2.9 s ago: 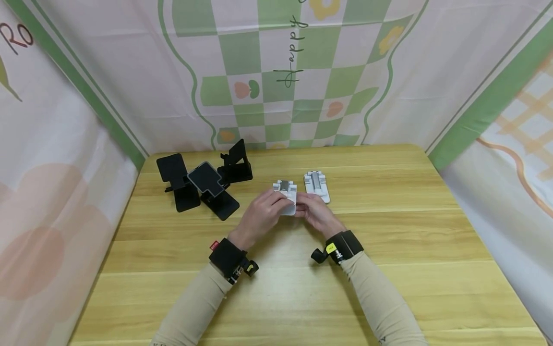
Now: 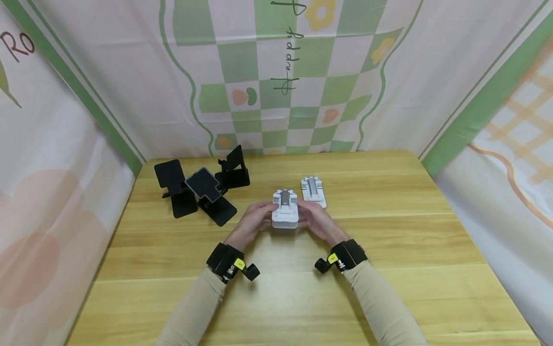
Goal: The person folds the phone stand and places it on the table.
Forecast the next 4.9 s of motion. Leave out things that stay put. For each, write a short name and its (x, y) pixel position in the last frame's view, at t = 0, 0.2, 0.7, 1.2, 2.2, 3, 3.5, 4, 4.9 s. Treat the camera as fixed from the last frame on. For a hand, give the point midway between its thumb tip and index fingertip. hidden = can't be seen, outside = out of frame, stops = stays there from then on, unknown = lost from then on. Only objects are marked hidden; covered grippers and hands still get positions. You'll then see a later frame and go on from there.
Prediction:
white folding phone stand: (285, 209) (285, 208) (285, 209) (284, 209) (295, 199) (340, 189) stops
left hand: (287, 205) (287, 205) (287, 205) (286, 205) (286, 201) (277, 204) (276, 206) (275, 208) (250, 198)
right hand: (300, 204) (301, 206) (299, 208) (299, 207) (314, 192) (357, 183) (356, 185) (357, 187) (359, 189)

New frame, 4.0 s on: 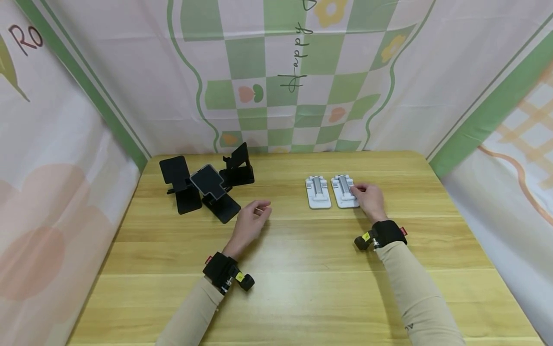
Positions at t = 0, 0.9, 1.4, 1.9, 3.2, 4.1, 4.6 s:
black folding phone stand: (215, 193) (215, 193) (215, 193) (216, 193) (218, 193) (242, 187) (267, 193)
left hand: (280, 207) (255, 196) (208, 175) (204, 177) (216, 179) (244, 169) (271, 179)
right hand: (363, 187) (365, 189) (367, 187) (374, 183) (367, 175) (330, 181) (303, 191)

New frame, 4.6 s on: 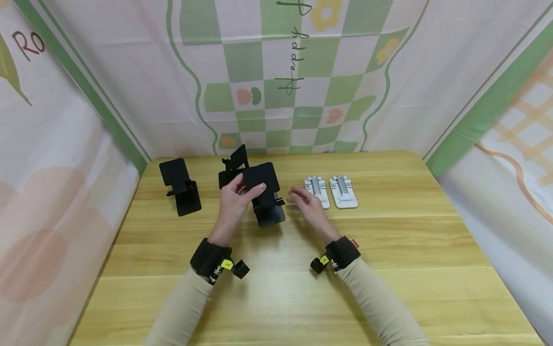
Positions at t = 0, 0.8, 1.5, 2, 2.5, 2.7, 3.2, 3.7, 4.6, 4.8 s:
black folding phone stand: (265, 194) (273, 198) (275, 197) (276, 199) (275, 200) (275, 201) (274, 203) stops
left hand: (269, 180) (280, 182) (287, 188) (287, 191) (286, 193) (286, 192) (286, 189) stops
right hand: (301, 191) (291, 201) (292, 202) (293, 203) (291, 205) (290, 204) (289, 206) stops

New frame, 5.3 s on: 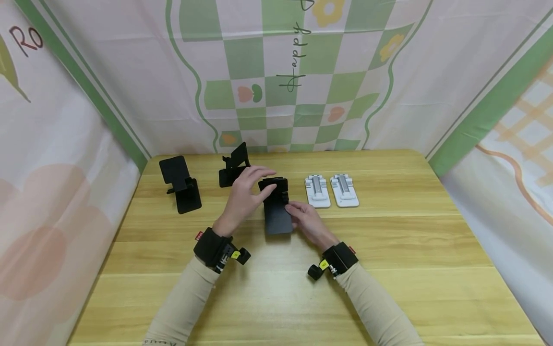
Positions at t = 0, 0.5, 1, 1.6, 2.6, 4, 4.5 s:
left hand: (285, 180) (287, 183) (287, 183) (292, 192) (296, 209) (281, 189) (283, 199)

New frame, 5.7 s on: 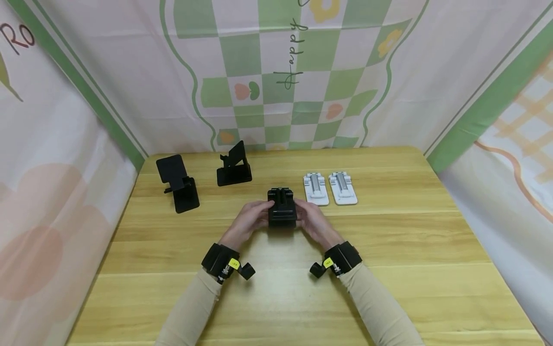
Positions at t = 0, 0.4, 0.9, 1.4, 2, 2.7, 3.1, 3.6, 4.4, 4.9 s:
black folding phone stand: (282, 208) (280, 207) (280, 207) (280, 208) (280, 205) (283, 204) (312, 195) (356, 183) (363, 184) (362, 186)
left hand: (283, 204) (282, 204) (282, 203) (283, 205) (281, 203) (284, 202) (275, 201) (272, 200) stops
right hand: (301, 200) (298, 204) (297, 203) (296, 204) (300, 202) (305, 201) (336, 191) (379, 177) (387, 178) (387, 182)

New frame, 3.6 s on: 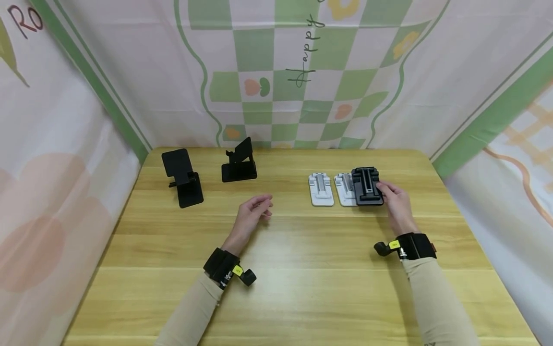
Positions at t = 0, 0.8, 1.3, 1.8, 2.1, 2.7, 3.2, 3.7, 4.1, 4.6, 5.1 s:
left hand: (279, 199) (277, 201) (276, 201) (275, 202) (268, 199) (210, 176) (180, 159) (163, 152) (172, 156) (182, 161) (179, 158)
right hand: (387, 180) (394, 181) (393, 185) (393, 186) (394, 186) (397, 186) (389, 183) (382, 184) (378, 186) stops

